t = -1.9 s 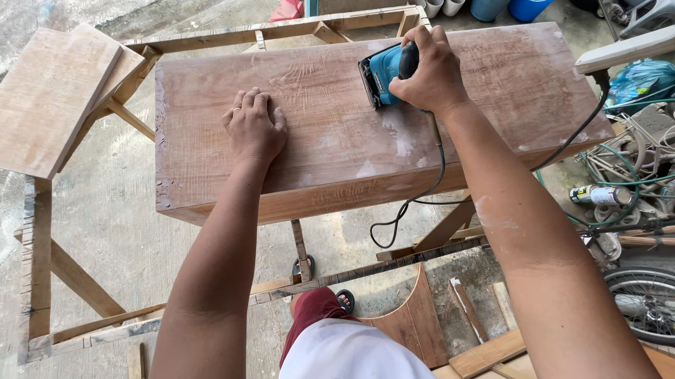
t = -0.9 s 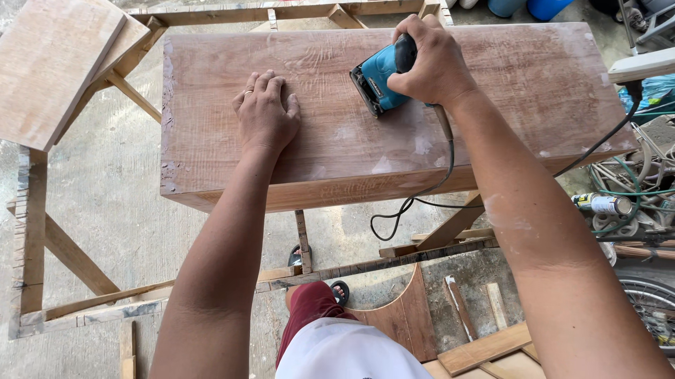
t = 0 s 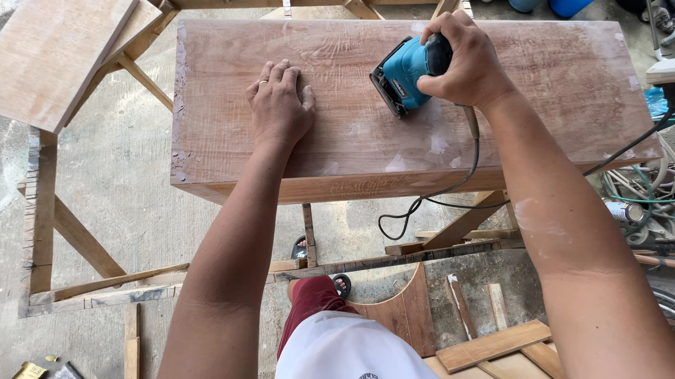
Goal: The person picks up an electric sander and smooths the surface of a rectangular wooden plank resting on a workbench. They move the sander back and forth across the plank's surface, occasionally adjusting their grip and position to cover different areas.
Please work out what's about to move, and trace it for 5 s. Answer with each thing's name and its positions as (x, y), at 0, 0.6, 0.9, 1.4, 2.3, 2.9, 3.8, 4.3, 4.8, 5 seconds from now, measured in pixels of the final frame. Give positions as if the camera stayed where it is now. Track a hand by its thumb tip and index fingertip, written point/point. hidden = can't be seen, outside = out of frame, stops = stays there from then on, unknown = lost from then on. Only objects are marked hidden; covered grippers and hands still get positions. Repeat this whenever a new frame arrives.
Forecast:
blue electric palm sander: (408, 73) (405, 67) (420, 65) (427, 57) (429, 77) (436, 85) (428, 65) (414, 54) (425, 38) (432, 57)
left hand: (307, 91)/(301, 74) (307, 91)/(300, 73) (307, 91)/(301, 74) (307, 90)/(300, 73) (306, 90)/(300, 75) (305, 91)/(300, 75) (305, 90)/(298, 74) (317, 94)/(299, 63) (333, 121)/(319, 80) (335, 130)/(333, 93)
right hand: (426, 77)/(425, 40) (422, 75)/(423, 37) (435, 75)/(440, 37) (443, 67)/(448, 30) (445, 85)/(449, 49) (449, 97)/(457, 61) (442, 72)/(452, 36) (427, 56)/(433, 25) (438, 36)/(449, 5) (443, 53)/(449, 24)

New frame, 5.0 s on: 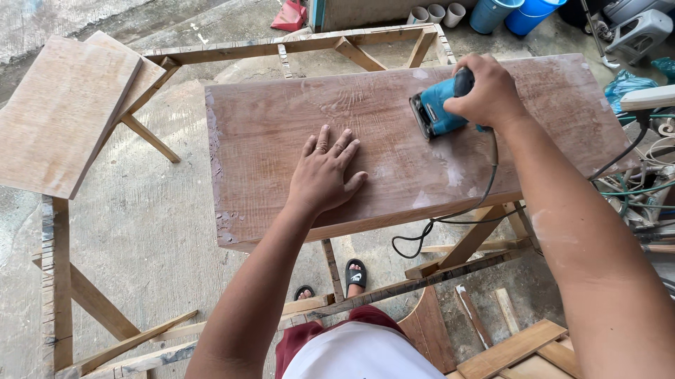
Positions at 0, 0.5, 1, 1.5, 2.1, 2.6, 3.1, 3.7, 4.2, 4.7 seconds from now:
blue electric palm sander: (443, 103) (439, 99) (453, 103) (446, 93) (443, 60) (429, 54) (422, 57) (426, 55) (410, 53) (429, 54)
left hand: (365, 175)/(358, 142) (371, 167)/(362, 135) (375, 166)/(364, 132) (383, 164)/(366, 128) (393, 154)/(373, 119) stops
right hand: (453, 100)/(455, 75) (451, 98)/(454, 71) (465, 107)/(476, 79) (458, 93)/(465, 66) (448, 59)/(461, 33) (436, 56)/(446, 29) (432, 57)/(434, 30) (436, 56)/(435, 29) (420, 54)/(417, 26) (438, 54)/(437, 27)

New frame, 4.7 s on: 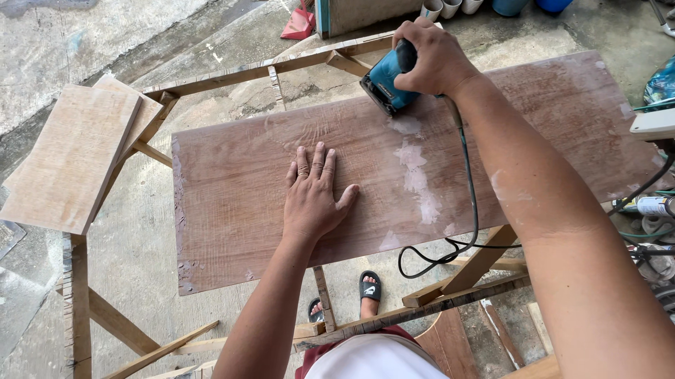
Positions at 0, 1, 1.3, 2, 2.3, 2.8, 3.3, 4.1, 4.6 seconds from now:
blue electric palm sander: (390, 80) (425, 99) (360, 106) (404, 88) (334, 104) (429, 112) (375, 142) (419, 152) (399, 169)
left hand: (356, 187)/(332, 152) (353, 187)/(331, 154) (351, 187)/(332, 154) (351, 187)/(332, 156) (341, 185)/(329, 161) (327, 198)/(322, 175) (307, 210)/(306, 195) (467, 73)/(447, 99) (438, 90)/(427, 113)
right hand: (400, 78)/(395, 50) (426, 91)/(419, 67) (358, 96)/(349, 72) (401, 80)/(396, 57) (325, 92)/(316, 70) (428, 102)/(425, 79) (370, 140)/(371, 99) (402, 131)/(410, 102) (377, 142)/(401, 126)

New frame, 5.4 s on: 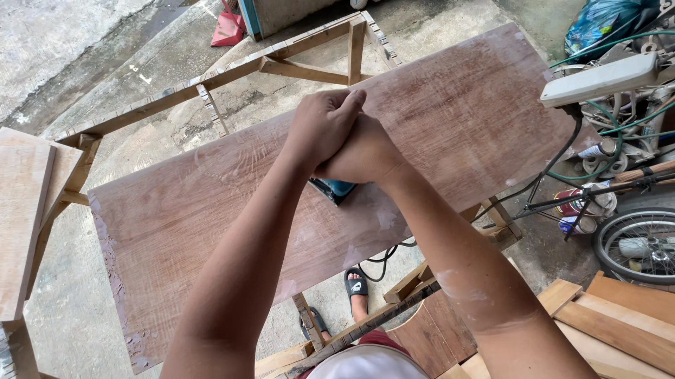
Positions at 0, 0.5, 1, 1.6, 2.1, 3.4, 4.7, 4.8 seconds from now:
blue electric palm sander: (337, 179) (343, 190) (349, 199) (278, 265) (148, 337) outside (186, 335) (167, 340)
left hand: (365, 90)/(363, 114) (372, 102)/(371, 125) (373, 113)/(374, 136) (274, 187)/(293, 196) (95, 260)/(101, 288) (29, 305)/(44, 331) (168, 264)/(179, 277) (143, 266)/(152, 280)
right hand: (307, 157)/(318, 133) (328, 170)/(344, 139) (331, 188)/(344, 159) (235, 263)/(260, 208) (118, 344)/(115, 297) (65, 378)/(72, 336) (166, 312)/(179, 278) (147, 317)/(160, 284)

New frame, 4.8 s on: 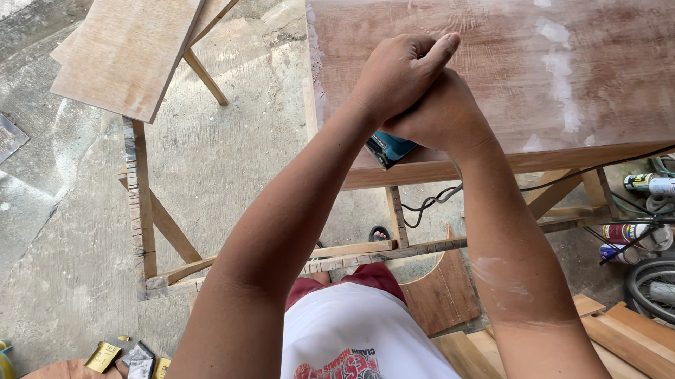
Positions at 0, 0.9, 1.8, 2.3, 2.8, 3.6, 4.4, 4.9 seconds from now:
blue electric palm sander: (393, 140) (428, 144) (418, 147) (391, 145) (385, 156) (338, 160) (398, 156) (321, 165)
left hand: (456, 37)/(420, 71) (511, 47)/(460, 80) (502, 55)/(457, 84) (465, 51)/(428, 75) (449, 68)/(420, 87) (382, 65)/(360, 87) (467, 69)/(434, 88) (351, 64)/(353, 86)
right hand: (383, 113)/(395, 91) (421, 113)/(431, 93) (417, 111)/(422, 91) (384, 105)/(388, 76) (377, 126)/(390, 96) (330, 130)/(340, 110) (390, 128)/(408, 99) (308, 132)/(313, 108)

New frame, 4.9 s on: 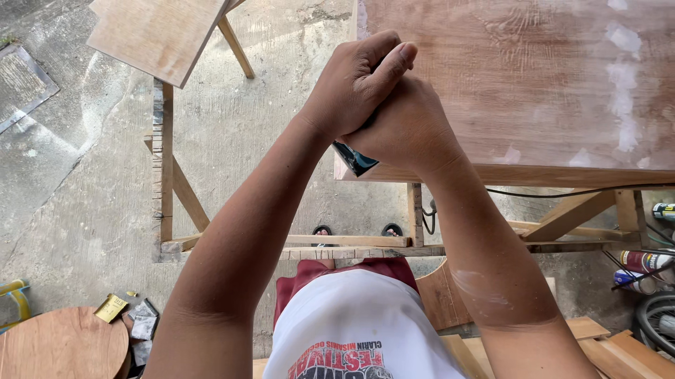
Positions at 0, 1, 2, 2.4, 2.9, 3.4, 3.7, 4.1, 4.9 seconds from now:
blue electric palm sander: (360, 153) (587, 156) (368, 125) (365, 83) (363, 70) (357, 96) (356, 84) (365, 54) (374, 23)
left hand: (414, 48)/(407, 73) outside/(657, 94) (436, 23)/(416, 51) outside/(402, 4) outside outside/(393, 18) outside/(396, 2) outside unknown
right hand: (350, 116)/(358, 91) (576, 126)/(592, 107) (370, 90)/(384, 71) (360, 59)/(380, 41) (356, 51)/(374, 25) (352, 71)/(373, 40) (354, 60)/(376, 31) (368, 33)/(390, 3) outside

